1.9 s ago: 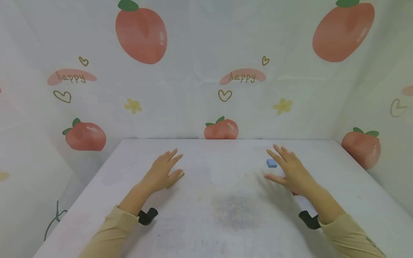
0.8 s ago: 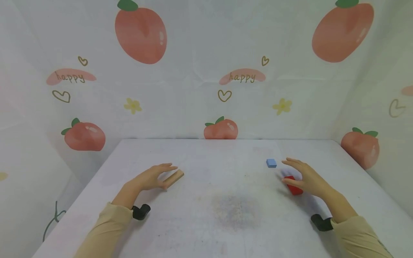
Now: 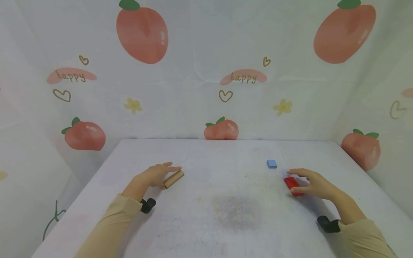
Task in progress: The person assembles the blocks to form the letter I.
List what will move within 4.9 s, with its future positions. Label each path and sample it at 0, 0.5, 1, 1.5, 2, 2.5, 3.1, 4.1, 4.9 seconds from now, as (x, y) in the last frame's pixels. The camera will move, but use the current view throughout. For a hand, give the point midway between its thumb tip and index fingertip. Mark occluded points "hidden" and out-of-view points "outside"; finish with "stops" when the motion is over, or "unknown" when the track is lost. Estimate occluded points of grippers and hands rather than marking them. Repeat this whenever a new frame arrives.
tan wooden block: (174, 179) (174, 179) (174, 179) (173, 180) (173, 179) (175, 178) (178, 180) (187, 180) (192, 180)
left hand: (170, 180) (170, 181) (171, 181) (170, 182) (170, 180) (172, 179) (175, 181) (185, 182) (191, 182)

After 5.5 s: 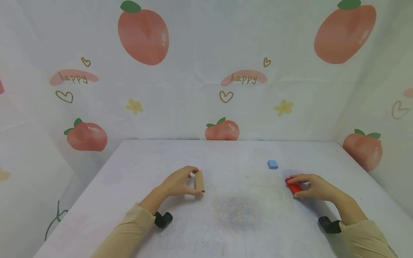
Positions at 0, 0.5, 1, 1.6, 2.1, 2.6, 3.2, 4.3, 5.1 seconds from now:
tan wooden block: (199, 181) (205, 182) (212, 183) (218, 184) (221, 184) (225, 185) (229, 184) (234, 185) (236, 185)
left hand: (198, 183) (204, 184) (210, 185) (217, 185) (221, 187) (225, 187) (229, 186) (234, 187) (235, 187)

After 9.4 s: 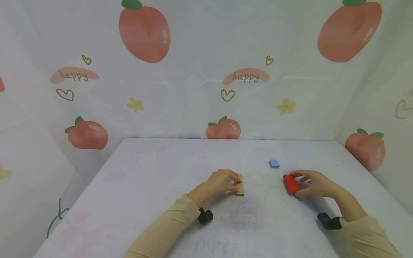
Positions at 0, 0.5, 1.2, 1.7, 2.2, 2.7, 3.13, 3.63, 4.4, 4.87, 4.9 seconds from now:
red rectangular block: (291, 184) (285, 182) (280, 182) (275, 183) (272, 184) (268, 187) (265, 190) (262, 192) (259, 196) (256, 198) (256, 199)
right hand: (292, 187) (285, 185) (280, 184) (276, 185) (272, 187) (268, 190) (265, 192) (263, 195) (259, 198) (256, 201) (256, 201)

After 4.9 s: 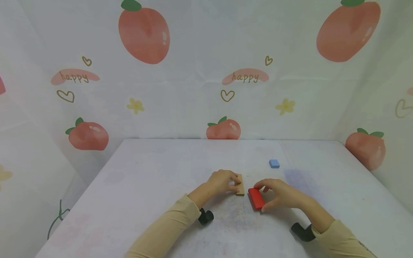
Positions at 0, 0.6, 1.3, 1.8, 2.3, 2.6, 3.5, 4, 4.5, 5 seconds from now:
red rectangular block: (256, 199) (254, 202) (251, 205) (249, 206) (246, 207) (244, 206) stops
right hand: (256, 201) (255, 204) (251, 207) (249, 209) stops

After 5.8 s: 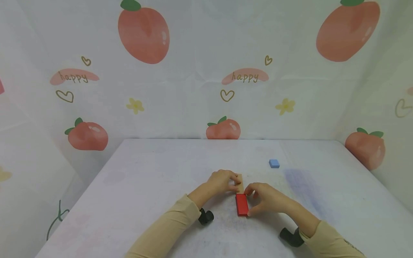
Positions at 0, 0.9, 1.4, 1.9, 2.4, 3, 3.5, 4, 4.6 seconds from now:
right hand: (245, 207) (244, 207) (245, 206) (245, 207) (251, 198) (260, 184) (274, 168) (278, 164) (276, 164)

